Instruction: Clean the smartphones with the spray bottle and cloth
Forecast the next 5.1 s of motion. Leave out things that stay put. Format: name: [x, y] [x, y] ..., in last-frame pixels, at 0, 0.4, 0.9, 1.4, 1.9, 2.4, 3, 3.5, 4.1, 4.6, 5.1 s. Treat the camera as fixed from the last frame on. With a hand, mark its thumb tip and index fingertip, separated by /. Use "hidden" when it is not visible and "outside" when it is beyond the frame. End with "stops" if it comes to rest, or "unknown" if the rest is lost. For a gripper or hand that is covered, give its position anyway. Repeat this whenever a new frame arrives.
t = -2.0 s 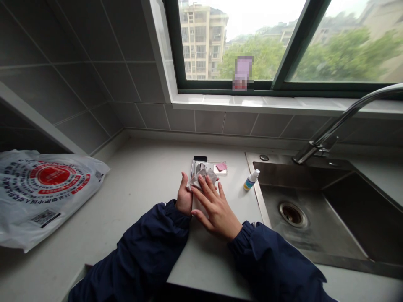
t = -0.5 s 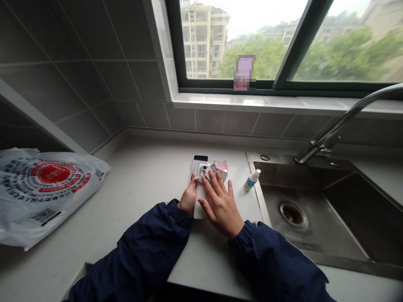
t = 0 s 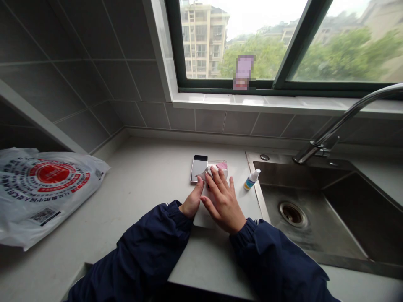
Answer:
white-backed smartphone: [207, 201] [202, 196] [195, 181] [194, 180] [203, 172] [193, 176] [197, 182] [192, 179] stops
white wiping cloth: [210, 172] [207, 175] [197, 184] [203, 182] [209, 195] [202, 206] [219, 173] [196, 185] [198, 185] [195, 188] [195, 187]
left hand: [202, 175]/[217, 171] [193, 173]/[217, 175] [175, 167]/[200, 164] [177, 167]/[201, 163] [185, 167]/[197, 165] [177, 167]/[198, 164] [180, 170]/[207, 173] [177, 169]/[203, 173] stops
right hand: [203, 197]/[205, 174] [198, 205]/[195, 185] [194, 212]/[188, 195] [206, 200]/[197, 187] [215, 184]/[212, 178] [205, 191]/[199, 191] [218, 184]/[218, 170] [192, 216]/[188, 191] [195, 210]/[192, 187] [194, 214]/[188, 195] [194, 214]/[188, 194]

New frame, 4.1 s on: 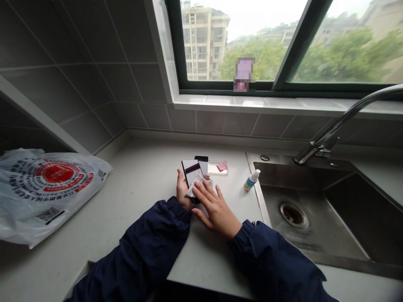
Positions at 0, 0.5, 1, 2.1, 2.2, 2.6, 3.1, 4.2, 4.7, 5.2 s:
white-backed smartphone: [195, 180] [192, 179] [192, 179] [207, 202] [206, 201] [202, 187] [194, 180] [204, 190] [207, 199] [204, 192]
white wiping cloth: [199, 185] [195, 188] [196, 187] [214, 172] [213, 172] [201, 182] [198, 191] [208, 178] [214, 171] [212, 174]
left hand: [180, 169]/[204, 171] [178, 169]/[203, 173] [177, 169]/[203, 172] [204, 175]/[220, 173] [201, 175]/[217, 173] [187, 171]/[213, 177] [178, 168]/[208, 170] [194, 170]/[214, 169] [205, 176]/[223, 174] unknown
right hand: [196, 209]/[192, 187] [195, 213]/[188, 195] [195, 214]/[189, 194] [207, 194]/[209, 172] [205, 196]/[206, 175] [196, 211]/[191, 192] [198, 207]/[192, 197] [203, 198]/[206, 176] [210, 191]/[216, 169] [201, 201]/[200, 179]

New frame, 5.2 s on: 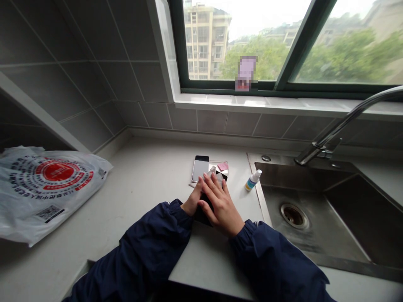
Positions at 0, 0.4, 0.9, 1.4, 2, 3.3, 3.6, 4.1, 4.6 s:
white-backed smartphone: [205, 191] [204, 186] [195, 179] [200, 182] [208, 193] [208, 194] [200, 181] [192, 176] [201, 179]
white wiping cloth: [213, 174] [204, 181] [196, 194] [198, 193] [208, 179] [208, 180] [204, 190] [215, 191] [214, 207]
right hand: [202, 200]/[201, 178] [197, 208]/[193, 187] [196, 215]/[188, 198] [195, 213]/[188, 196] [203, 200]/[200, 181] [204, 200]/[200, 182] [197, 208]/[191, 198] [213, 193]/[210, 190] [209, 188]/[208, 196]

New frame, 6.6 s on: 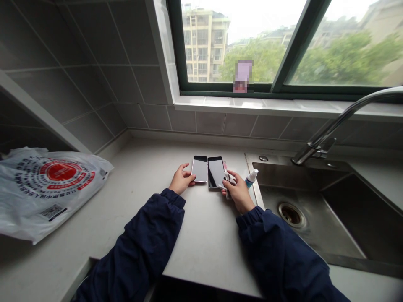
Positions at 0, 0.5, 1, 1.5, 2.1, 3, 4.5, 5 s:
pink-edged smartphone: [200, 169] [198, 169] [199, 170] [202, 171] [206, 178] [205, 183] [209, 191] [210, 191]
white wiping cloth: [229, 180] [229, 187] [226, 186] [225, 183] [225, 177] [228, 169] [212, 178] [211, 178]
left hand: [196, 176]/[190, 165] [195, 175]/[189, 166] [196, 177]/[190, 166] [200, 181]/[199, 168] [201, 178]/[216, 180] [198, 175]/[217, 181] [204, 178]/[217, 176] [206, 179]/[220, 176]
right hand: [222, 180]/[226, 172] [223, 179]/[230, 181] [224, 179]/[226, 179] [224, 178]/[224, 175] [229, 175]/[223, 171] [235, 176]/[232, 167] [210, 200]/[208, 181] [206, 201]/[204, 181]

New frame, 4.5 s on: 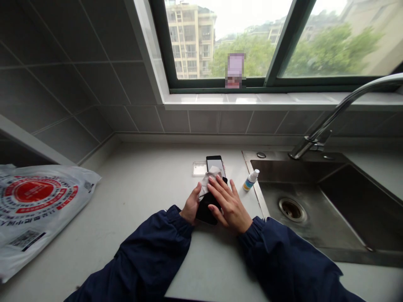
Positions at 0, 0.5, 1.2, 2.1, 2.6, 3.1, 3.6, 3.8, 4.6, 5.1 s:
left hand: [202, 183]/[216, 179] [205, 183]/[219, 179] [194, 177]/[214, 177] [196, 178]/[215, 177] [198, 178]/[215, 177] [198, 179]/[217, 176] [200, 179]/[218, 178] [198, 179]/[220, 182] [196, 179]/[216, 176] [192, 177]/[214, 177]
right hand: [211, 206]/[207, 186] [206, 208]/[203, 186] [210, 202]/[206, 183] [212, 199]/[212, 177] [210, 201]/[211, 179] [210, 202]/[210, 180] [208, 204]/[207, 182] [204, 214]/[198, 191] [209, 203]/[208, 181] [205, 212]/[198, 192]

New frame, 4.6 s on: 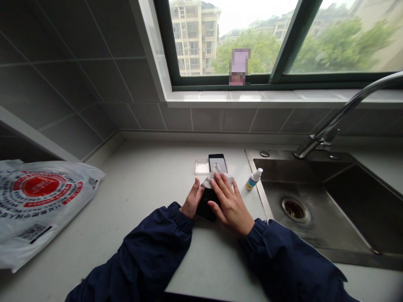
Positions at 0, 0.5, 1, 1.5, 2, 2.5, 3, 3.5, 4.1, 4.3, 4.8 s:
pink-edged smartphone: [210, 199] [209, 193] [210, 200] [211, 203] [210, 201] [210, 193] [205, 189] [205, 190] [210, 192] [211, 196] [210, 200]
white wiping cloth: [216, 178] [211, 183] [215, 179] [215, 179] [214, 181] [208, 188] [203, 198] [202, 200] [209, 189] [210, 183] [219, 177]
left hand: [199, 177]/[219, 175] [195, 175]/[217, 175] [198, 176]/[220, 176] [199, 178]/[221, 178] [198, 178]/[218, 176] [192, 176]/[219, 180] [183, 174]/[212, 176] [184, 174]/[212, 176] [190, 177]/[219, 181] [193, 178]/[219, 178] [194, 177]/[216, 175]
right hand: [212, 201]/[211, 179] [207, 210]/[200, 190] [211, 202]/[209, 181] [211, 202]/[210, 181] [211, 202]/[208, 182] [204, 217]/[197, 196] [202, 229]/[192, 207] [204, 224]/[193, 208] [206, 215]/[199, 194] [208, 209]/[204, 187] [215, 198]/[216, 176]

